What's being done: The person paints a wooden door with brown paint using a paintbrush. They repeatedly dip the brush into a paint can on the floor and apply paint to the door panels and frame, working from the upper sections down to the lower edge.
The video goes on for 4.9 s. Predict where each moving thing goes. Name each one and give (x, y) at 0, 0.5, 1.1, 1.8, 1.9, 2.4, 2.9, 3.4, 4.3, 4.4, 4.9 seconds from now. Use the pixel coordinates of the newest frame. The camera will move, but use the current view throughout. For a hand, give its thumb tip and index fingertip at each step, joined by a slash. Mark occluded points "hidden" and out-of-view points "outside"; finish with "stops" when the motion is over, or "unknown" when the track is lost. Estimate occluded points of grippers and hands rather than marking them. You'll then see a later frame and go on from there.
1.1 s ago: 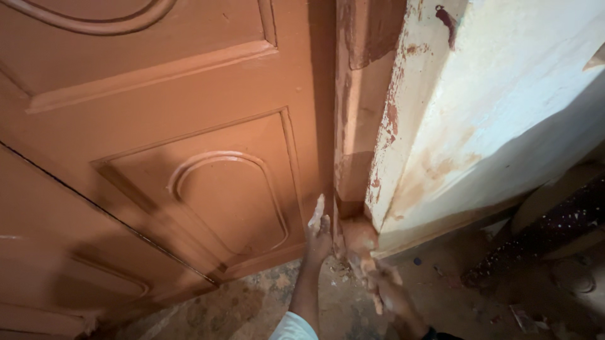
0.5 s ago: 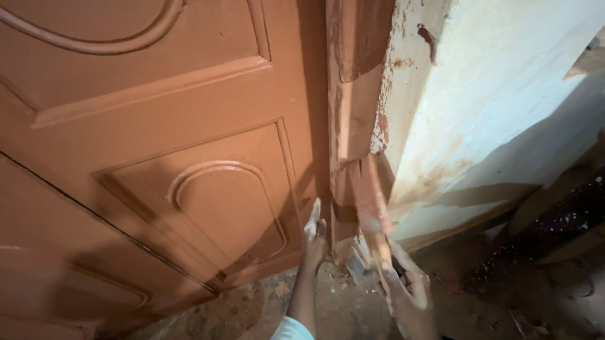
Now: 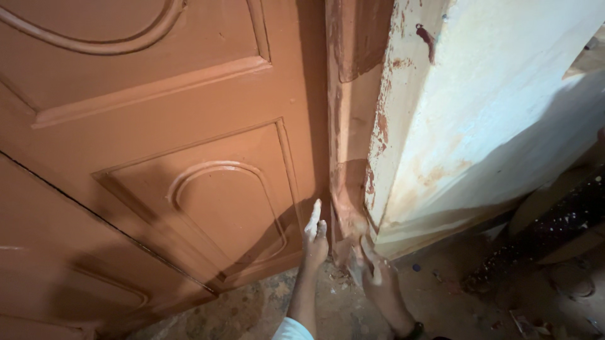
wide paintbrush with wooden handle: (355, 231) (361, 248) (364, 222) (354, 263) (352, 263) (354, 272) (352, 277) (343, 274) (350, 269) (348, 268) (347, 279)
left hand: (323, 221)/(317, 201) (322, 220)/(318, 200) (324, 221)/(316, 202) (334, 233)/(325, 215) (334, 237)/(326, 215) (333, 233)/(334, 234) (331, 230)/(325, 220) (322, 226)/(314, 215) (325, 231)/(319, 219) stops
right hand: (363, 267)/(366, 251) (375, 261)/(365, 254) (371, 261)/(373, 239) (359, 286)/(358, 268) (357, 284)/(356, 270) (354, 289)/(357, 283) (352, 284)/(345, 289) (354, 287)/(348, 284) (355, 289)/(352, 280) (357, 283)/(353, 274) (348, 288)/(345, 287)

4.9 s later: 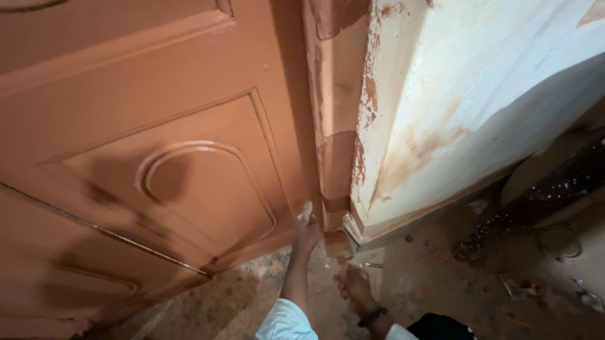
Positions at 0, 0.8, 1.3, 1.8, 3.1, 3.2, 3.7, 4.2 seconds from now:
wide paintbrush with wooden handle: (340, 253) (340, 258) (324, 266) (340, 260) (336, 268) (338, 265) (341, 251) (350, 227)
left hand: (314, 208)/(310, 195) (318, 215)/(314, 201) (320, 218)/(314, 204) (318, 224)/(314, 209) (320, 229)/(318, 212) (320, 228)/(318, 211) (318, 220)/(315, 204) (308, 198)/(303, 182)
right hand: (341, 262)/(338, 262) (335, 256)/(332, 263) (344, 274)/(347, 268) (344, 280)/(349, 273) (347, 280)/(350, 265) (347, 281)/(350, 267) (351, 280)/(352, 265) (354, 261)/(356, 246)

